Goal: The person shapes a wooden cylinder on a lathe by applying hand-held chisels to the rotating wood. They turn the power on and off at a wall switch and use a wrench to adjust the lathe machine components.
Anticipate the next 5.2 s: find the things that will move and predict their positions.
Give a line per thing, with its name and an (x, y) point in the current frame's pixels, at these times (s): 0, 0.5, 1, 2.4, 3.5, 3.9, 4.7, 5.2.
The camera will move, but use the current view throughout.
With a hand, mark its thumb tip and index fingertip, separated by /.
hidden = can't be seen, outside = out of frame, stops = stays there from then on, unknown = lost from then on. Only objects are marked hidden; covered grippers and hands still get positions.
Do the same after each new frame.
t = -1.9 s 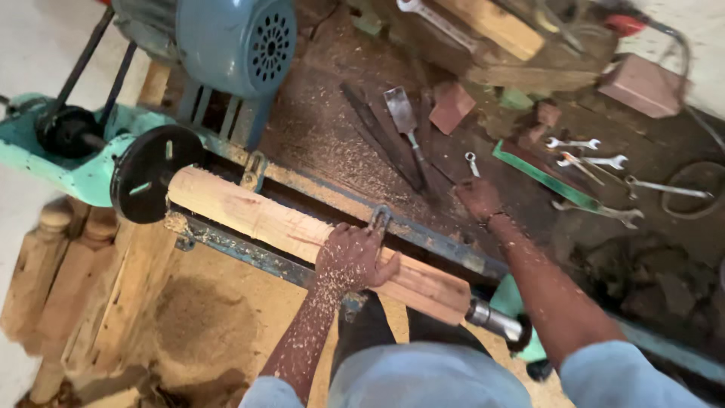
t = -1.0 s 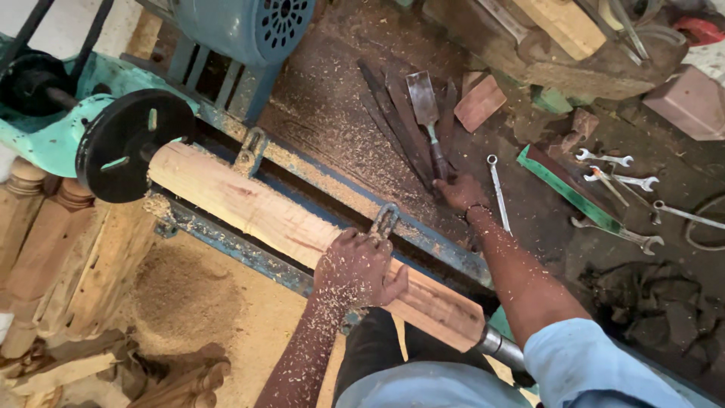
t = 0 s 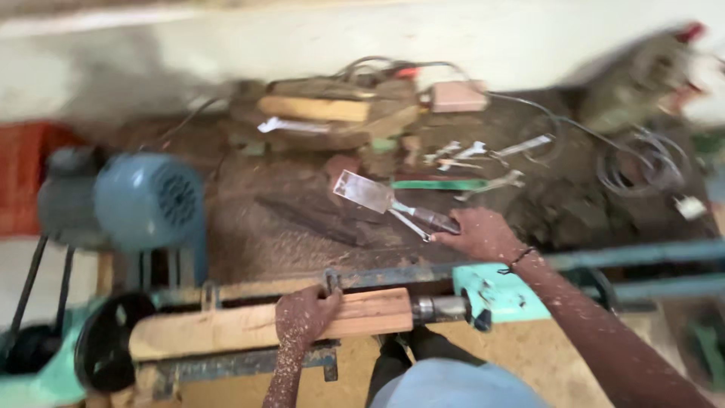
wide flat chisel with dark handle: (395, 205) (631, 170) outside (724, 178) outside outside outside outside
left hand: (338, 294)/(324, 298) (672, 167)/(684, 181) outside outside outside outside outside outside/(153, 389)
right hand: (435, 239)/(457, 229) (653, 245)/(632, 230) outside outside/(720, 236) outside outside outside outside

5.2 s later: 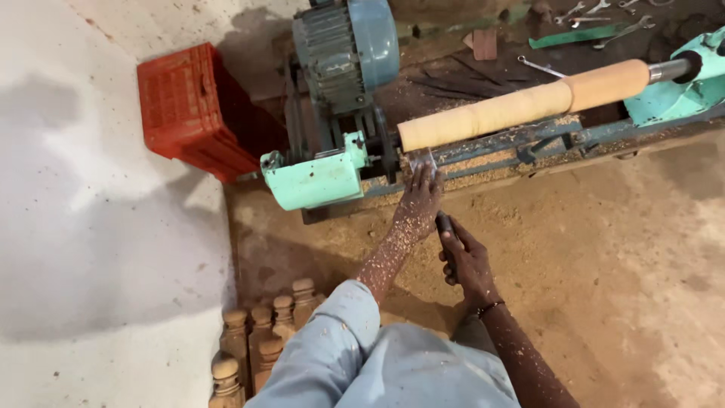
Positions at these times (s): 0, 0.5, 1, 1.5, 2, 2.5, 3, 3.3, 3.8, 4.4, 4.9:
wide flat chisel with dark handle: (439, 215) (436, 215) (437, 214) (438, 213) (437, 214) (434, 214) (436, 213) (437, 213) (434, 214) (436, 214) (484, 200)
left hand: (432, 217)/(437, 173) (426, 203)/(429, 169) (440, 203)/(431, 169) (445, 204)/(435, 169) (442, 202)/(431, 167) (437, 202)/(430, 169) (440, 199)/(433, 165) (441, 196)/(434, 164) (435, 200)/(430, 167) (443, 201)/(432, 165) (488, 186)/(478, 151)
right hand: (448, 240)/(451, 224) (445, 239)/(446, 221) (445, 237)/(448, 220) (446, 237)/(448, 221) (441, 236)/(445, 220) (440, 238)/(443, 222) (443, 237)/(446, 221) (443, 236)/(446, 221) (440, 236)/(443, 221) (440, 236)/(446, 221) (496, 221)/(497, 206)

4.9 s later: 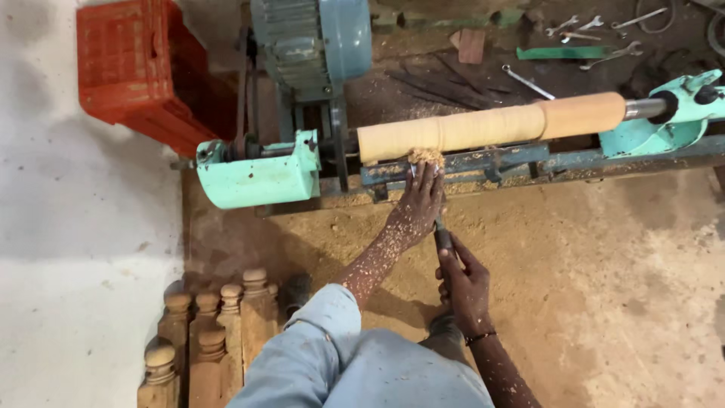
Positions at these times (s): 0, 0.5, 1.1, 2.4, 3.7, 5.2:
wide flat chisel with dark handle: (438, 223) (442, 220) (409, 225) (430, 258) (391, 237) (386, 228)
left hand: (446, 206)/(440, 168) (449, 203)/(449, 178) (416, 205)/(423, 181) (410, 232)/(403, 193) (409, 232)/(394, 201) (391, 218)/(379, 187)
right hand: (445, 251)/(450, 232) (449, 254)/(452, 236) (411, 259)/(418, 239) (433, 306)/(443, 281) (397, 282)/(401, 260) (381, 265)/(391, 239)

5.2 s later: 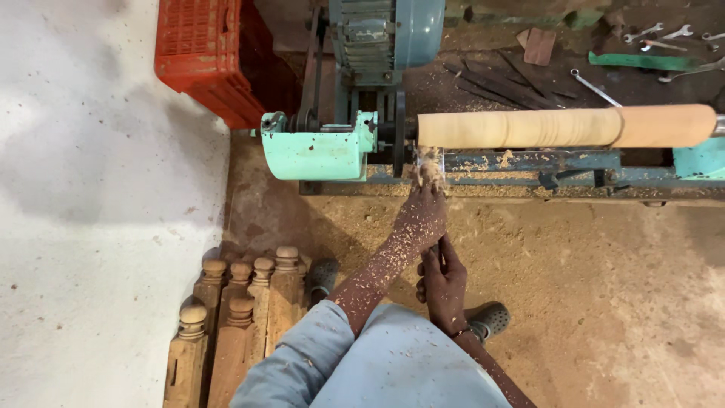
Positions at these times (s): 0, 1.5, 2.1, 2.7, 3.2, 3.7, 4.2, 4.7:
wide flat chisel with dark handle: (435, 218) (454, 226) (473, 225) (448, 225) (439, 228) (439, 226) (472, 226) (475, 225)
left hand: (440, 210)/(431, 177) (464, 206)/(454, 170) (478, 203)/(470, 169) (456, 202)/(448, 168) (445, 201)/(438, 167) (447, 201)/(437, 168) (481, 201)/(473, 170) (485, 201)/(477, 168)
right hand: (428, 252)/(440, 229) (452, 254)/(464, 231) (471, 253)/(481, 231) (445, 253)/(455, 231) (435, 254)/(448, 231) (434, 254)/(447, 232) (469, 253)/(481, 233) (472, 254)/(484, 233)

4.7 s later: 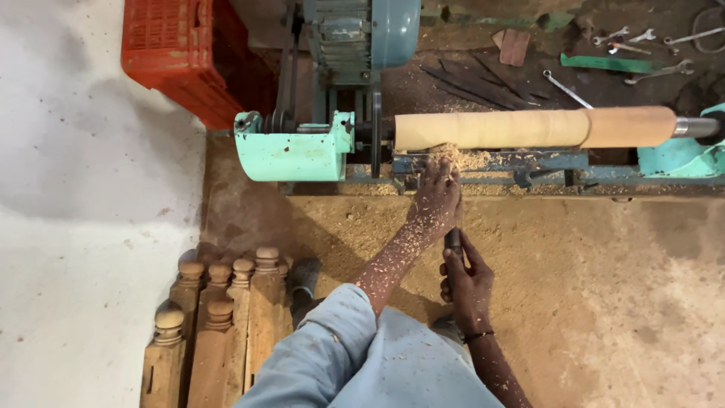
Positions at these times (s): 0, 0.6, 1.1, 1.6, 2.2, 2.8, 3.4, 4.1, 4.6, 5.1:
wide flat chisel with dark handle: (452, 226) (416, 229) (460, 227) (481, 220) (492, 222) (498, 224) (480, 222) (479, 220) (488, 218) (475, 218)
left hand: (461, 202)/(453, 169) (424, 201)/(418, 169) (466, 209)/(458, 174) (490, 203)/(480, 167) (494, 201)/(486, 165) (490, 207)/(495, 174) (489, 203)/(475, 164) (484, 202)/(474, 164) (492, 199)/(482, 161) (477, 203)/(469, 163)
right hand: (448, 254)/(460, 233) (411, 256)/(423, 234) (460, 260)/(471, 237) (485, 251)/(491, 232) (497, 252)/(500, 232) (508, 263)/(510, 239) (487, 253)/(491, 230) (486, 252)/(493, 230) (495, 252)/(501, 230) (481, 252)/(487, 231)

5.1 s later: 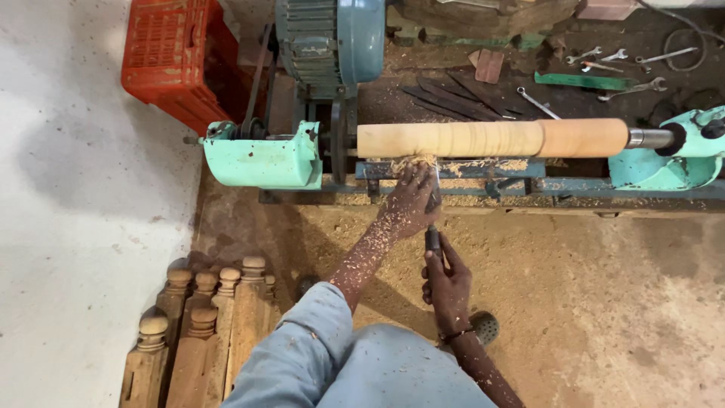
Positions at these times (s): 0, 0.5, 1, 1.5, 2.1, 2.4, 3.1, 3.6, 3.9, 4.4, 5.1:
wide flat chisel with dark handle: (432, 223) (407, 225) (390, 225) (459, 225) (470, 223) (478, 224) (496, 225) (507, 224) (515, 225) (530, 225) (539, 227)
left hand: (437, 209)/(430, 171) (414, 210)/(408, 169) (400, 211)/(391, 171) (468, 212)/(456, 171) (478, 208)/(469, 171) (484, 208)/(476, 170) (505, 207)/(494, 169) (515, 208)/(504, 170) (523, 207)/(512, 170) (538, 206)/(527, 170) (547, 205)/(536, 170)
right hand: (430, 255)/(441, 235) (404, 255)/(418, 235) (387, 258)/(400, 237) (462, 254)/(469, 237) (472, 253)/(480, 236) (481, 252)/(488, 236) (501, 253)/(506, 238) (513, 253)/(518, 238) (521, 252)/(525, 238) (538, 253)/(541, 239) (548, 252)/(553, 237)

